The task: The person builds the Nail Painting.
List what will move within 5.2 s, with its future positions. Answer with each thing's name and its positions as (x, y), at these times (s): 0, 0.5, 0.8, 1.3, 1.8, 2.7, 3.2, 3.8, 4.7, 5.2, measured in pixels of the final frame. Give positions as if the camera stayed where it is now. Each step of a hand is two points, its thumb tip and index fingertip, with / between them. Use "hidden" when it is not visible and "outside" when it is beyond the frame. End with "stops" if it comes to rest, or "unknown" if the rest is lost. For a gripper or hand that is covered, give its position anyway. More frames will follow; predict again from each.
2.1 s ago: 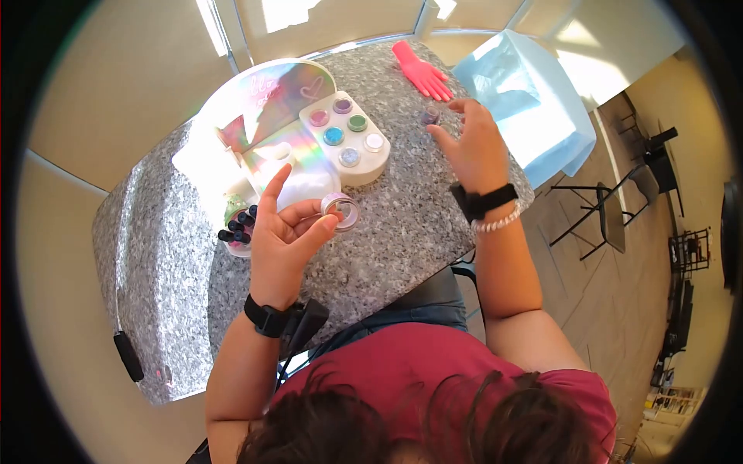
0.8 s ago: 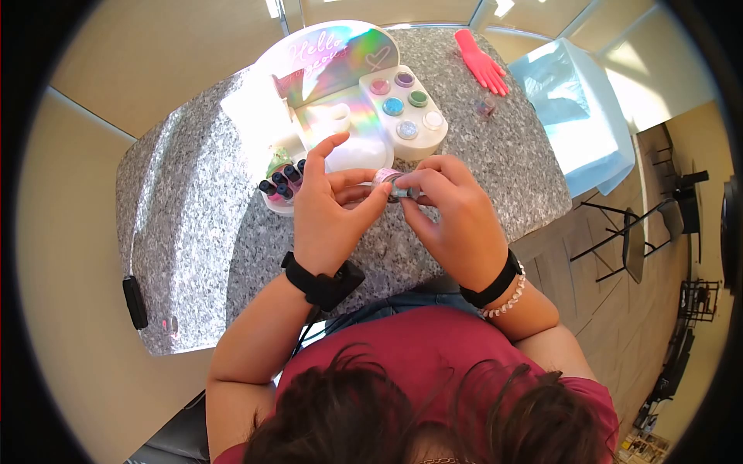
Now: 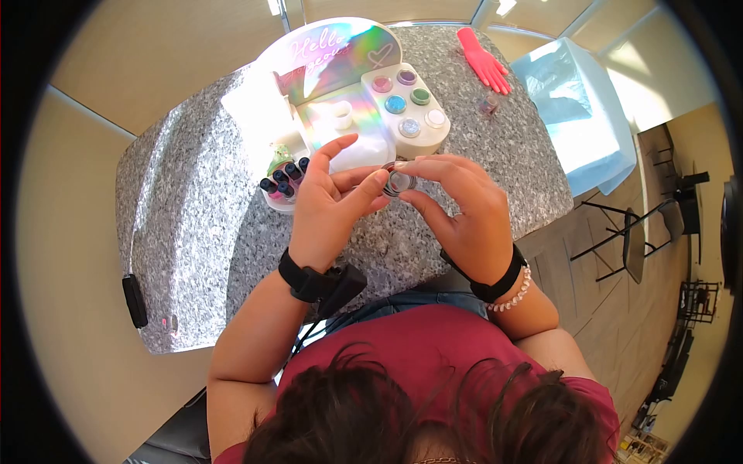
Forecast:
small clear round jar with pink base: (396, 180) (407, 181) (421, 197) (424, 193) stops
tiny purple glitter container: (489, 108) (489, 108) (489, 108) (494, 98) (384, 192) (394, 205) (399, 212) (439, 191) (426, 190) (432, 188)
left hand: (381, 172)/(353, 140) (397, 190)/(376, 141) (395, 190)/(382, 147) (392, 196)/(388, 155) (389, 216)/(384, 172) (408, 241)/(408, 209) (379, 208)/(395, 196) (390, 209)/(388, 196) (417, 246)/(420, 203) (419, 245)/(421, 200)
right hand: (411, 194)/(411, 162) (416, 189)/(423, 148) (423, 192)/(432, 183) (490, 99)/(491, 87) (400, 195)/(388, 129) (379, 248)/(365, 219) (406, 227)/(423, 216) (431, 213)/(441, 185) (425, 204)/(426, 186) (428, 195)/(432, 185)

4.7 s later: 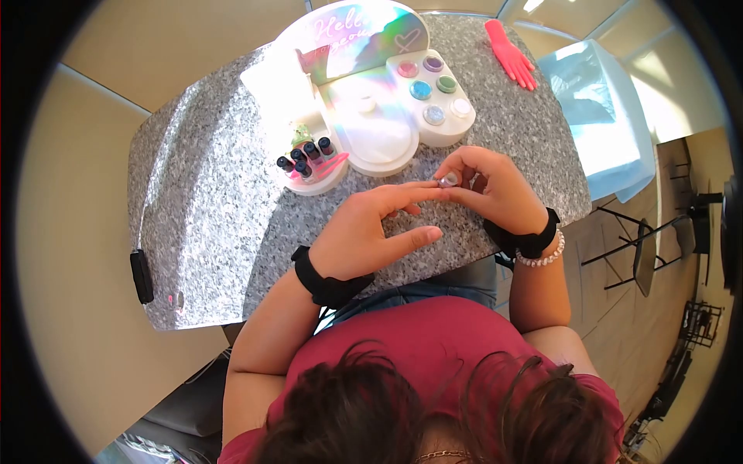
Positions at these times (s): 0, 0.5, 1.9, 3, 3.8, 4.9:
small clear round jar with pink base: (449, 184) (450, 184) (421, 136) (305, 126) (304, 124) hidden
left hand: (435, 236)/(442, 193) (437, 236)/(442, 190) (316, 198)/(321, 153) (283, 155)/(274, 131) (281, 151)/(282, 135) (284, 150)/(291, 131)
right hand: (446, 194)/(448, 175) (450, 185)/(454, 175) (436, 153)/(446, 140) (316, 132)/(315, 119) stops

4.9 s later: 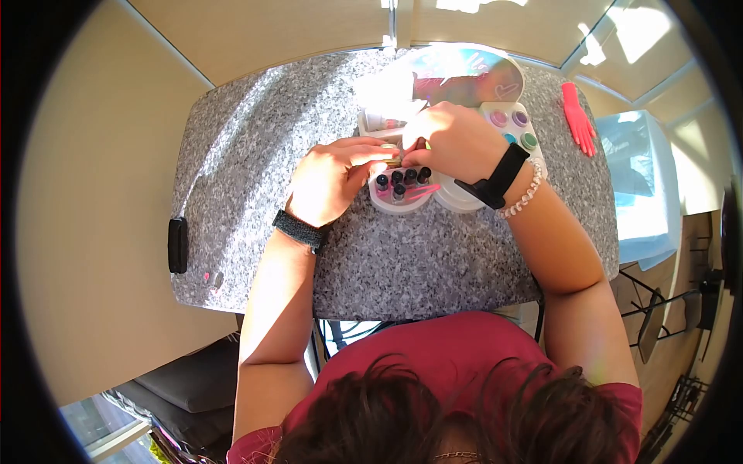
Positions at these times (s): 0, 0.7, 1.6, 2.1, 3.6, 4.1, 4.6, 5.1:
pink practice hand: (579, 121) (579, 121) (579, 121) (571, 111) (463, 134) stops
black oblong case: (178, 245) (178, 245) (183, 233) (202, 221) (195, 234) stops
left hand: (379, 166)/(392, 150) (253, 192)/(247, 186) (183, 252)/(169, 247) (215, 203)/(194, 178) (375, 201)/(353, 146) (297, 170)/(331, 167) (290, 173)/(320, 192) unknown
right hand: (410, 157)/(418, 149) (541, 163)/(536, 162) (582, 157)/(576, 157) (565, 125)/(576, 100) (467, 131)/(495, 89) (583, 158)/(567, 164) (580, 156)/(572, 184) (576, 156)/(568, 183)

